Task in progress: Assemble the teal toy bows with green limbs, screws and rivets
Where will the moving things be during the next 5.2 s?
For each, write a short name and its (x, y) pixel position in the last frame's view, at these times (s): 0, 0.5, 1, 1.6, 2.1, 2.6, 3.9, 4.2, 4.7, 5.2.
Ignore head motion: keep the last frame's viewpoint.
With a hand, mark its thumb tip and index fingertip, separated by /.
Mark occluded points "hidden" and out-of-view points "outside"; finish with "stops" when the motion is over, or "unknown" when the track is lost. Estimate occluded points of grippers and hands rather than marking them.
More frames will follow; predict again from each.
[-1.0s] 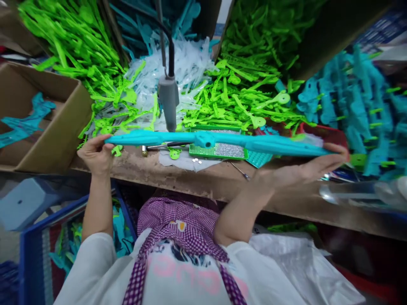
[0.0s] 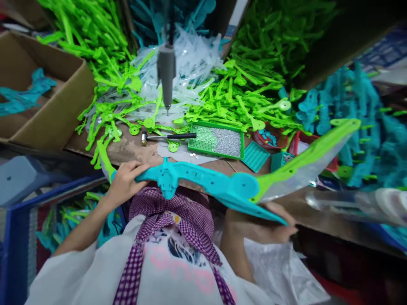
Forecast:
teal toy bow with green limbs: (175, 175) (88, 238) (87, 241) (91, 234) (85, 245) (85, 245) hidden hidden hidden hidden
teal bow half-shell with wires: (23, 98) (23, 98) (23, 98) (23, 98) (23, 98) (23, 98) hidden (154, 136) (183, 144) (186, 153)
left hand: (148, 173)/(154, 161) (89, 259)/(85, 258) (112, 235)/(106, 234) (82, 237)/(76, 239) (113, 186)/(108, 182) (85, 234)/(82, 231) unknown
right hand: (250, 188)/(247, 174) (145, 199)/(142, 199) (142, 199)/(143, 198) (142, 199)/(143, 199) (154, 192)/(157, 191) (152, 202)/(156, 201) (102, 169)/(106, 150) (155, 166)/(156, 162) (191, 172)/(190, 166) (193, 177)/(194, 167)

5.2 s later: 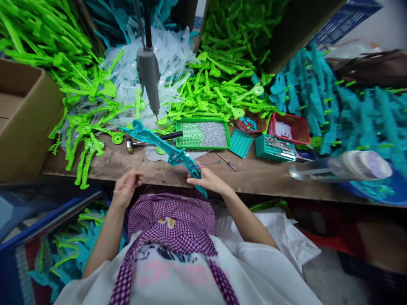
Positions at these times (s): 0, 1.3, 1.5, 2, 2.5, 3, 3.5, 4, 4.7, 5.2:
teal bow half-shell with wires: (176, 156) (193, 170) (204, 183) (222, 138) (185, 113) (181, 110) (182, 111) (187, 117) (189, 118) (192, 121)
left hand: (137, 175)/(143, 175) (149, 177)/(145, 171) (164, 181)/(161, 177) (163, 150)/(156, 137) (180, 158)/(178, 153) (172, 151)/(169, 152) (171, 154)/(169, 154) (177, 157)/(175, 156) (176, 157)/(175, 157) (180, 158)/(177, 144)
right hand: (187, 180)/(186, 169) (214, 179)/(210, 184) (224, 191)/(222, 197) (227, 153)/(219, 159) (191, 127)/(180, 131) (182, 154)/(180, 153) (184, 156)/(183, 157) (189, 139)/(186, 142) stops

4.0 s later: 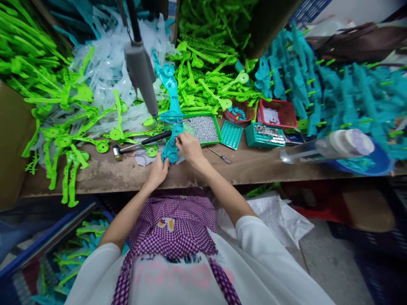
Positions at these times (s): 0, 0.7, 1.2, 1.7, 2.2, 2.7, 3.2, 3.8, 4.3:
teal bow half-shell with wires: (174, 116) (175, 116) (179, 119) (175, 122) (177, 123) (186, 122) (174, 120) (196, 145) (169, 123)
left hand: (168, 159)/(166, 158) (168, 159)/(166, 159) (172, 160)/(166, 145) (179, 150)/(159, 135) (179, 151)/(159, 136) (164, 147)/(173, 138) (166, 152)/(167, 144) (166, 162)/(173, 155) (165, 155)/(164, 146)
right hand: (178, 139)/(176, 142) (179, 137)/(179, 139) (179, 140)/(178, 141) (178, 144)/(176, 145) (180, 145)/(180, 146) (183, 152)/(183, 153) (182, 156)/(181, 157) (194, 144)/(176, 146) (195, 157)/(192, 151)

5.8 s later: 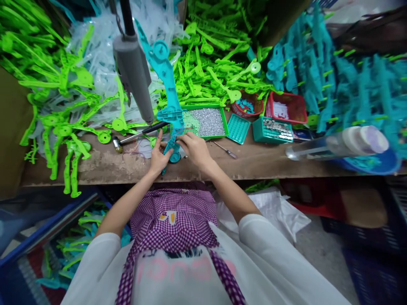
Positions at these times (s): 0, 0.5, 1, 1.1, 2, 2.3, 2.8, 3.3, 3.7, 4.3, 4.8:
teal bow half-shell with wires: (172, 115) (169, 114) (169, 114) (169, 112) (169, 115) (171, 116) (176, 117) (184, 144) (189, 156) (191, 156) (190, 153)
left hand: (175, 148)/(162, 130) (174, 147)/(157, 128) (173, 147)/(156, 129) (173, 147)/(156, 129) (174, 148)/(158, 129) (174, 149)/(162, 130) (177, 151)/(158, 129) (165, 171)/(153, 140) (173, 163)/(173, 151) (195, 148)/(194, 151) (186, 158)/(186, 155)
right hand: (179, 141)/(176, 141) (177, 139)/(173, 138) (188, 152)/(186, 148) (186, 158)/(185, 158) (174, 141)/(173, 142) (176, 139)/(176, 141) (176, 134)/(178, 131) (194, 165)/(197, 156) (190, 157)/(190, 162) (198, 152)/(195, 150) (194, 162)/(190, 162)

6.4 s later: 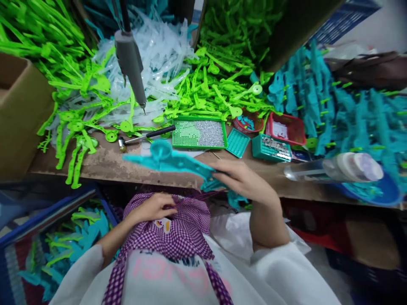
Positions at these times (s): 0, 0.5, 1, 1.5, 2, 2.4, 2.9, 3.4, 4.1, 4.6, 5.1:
teal bow half-shell with wires: (210, 176) (184, 156) stops
left hand: (177, 208)/(174, 210) (160, 162)/(166, 161) (168, 177)/(168, 180) (134, 178)/(133, 179) (159, 123)/(156, 124) (202, 165)/(195, 166) (186, 164)/(183, 156) (188, 178)/(188, 177) (171, 157)/(170, 158) (181, 152)/(177, 155) (179, 156)/(178, 156)
right hand: (207, 175)/(197, 174) (193, 169)/(190, 172) (208, 163)/(207, 172) (274, 180)/(270, 183) (273, 186)/(281, 185) (192, 181)/(189, 170) (246, 127)/(231, 135) (189, 174)/(192, 189) (195, 160)/(194, 163) (202, 161)/(203, 165) (195, 159)/(195, 164)

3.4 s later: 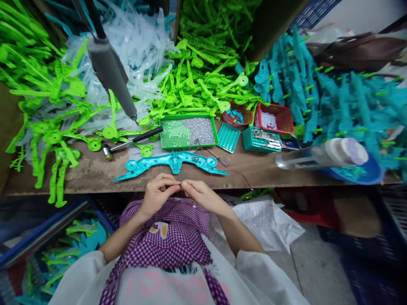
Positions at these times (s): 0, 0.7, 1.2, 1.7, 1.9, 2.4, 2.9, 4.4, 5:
left hand: (180, 186)/(180, 184) (162, 163)/(160, 164) (171, 158)/(168, 161) (169, 161)/(169, 161) (170, 162)/(171, 160) (172, 166)/(170, 162) (176, 166)/(170, 164) (171, 176)/(169, 176) (164, 163)/(164, 166)
right hand: (180, 182)/(185, 196) (187, 163)/(187, 166) (194, 164)/(195, 167) (187, 162)/(187, 167) (186, 162)/(187, 166) (183, 161)/(183, 161) (184, 160)/(183, 160) (177, 165)/(177, 166) (178, 163)/(176, 162)

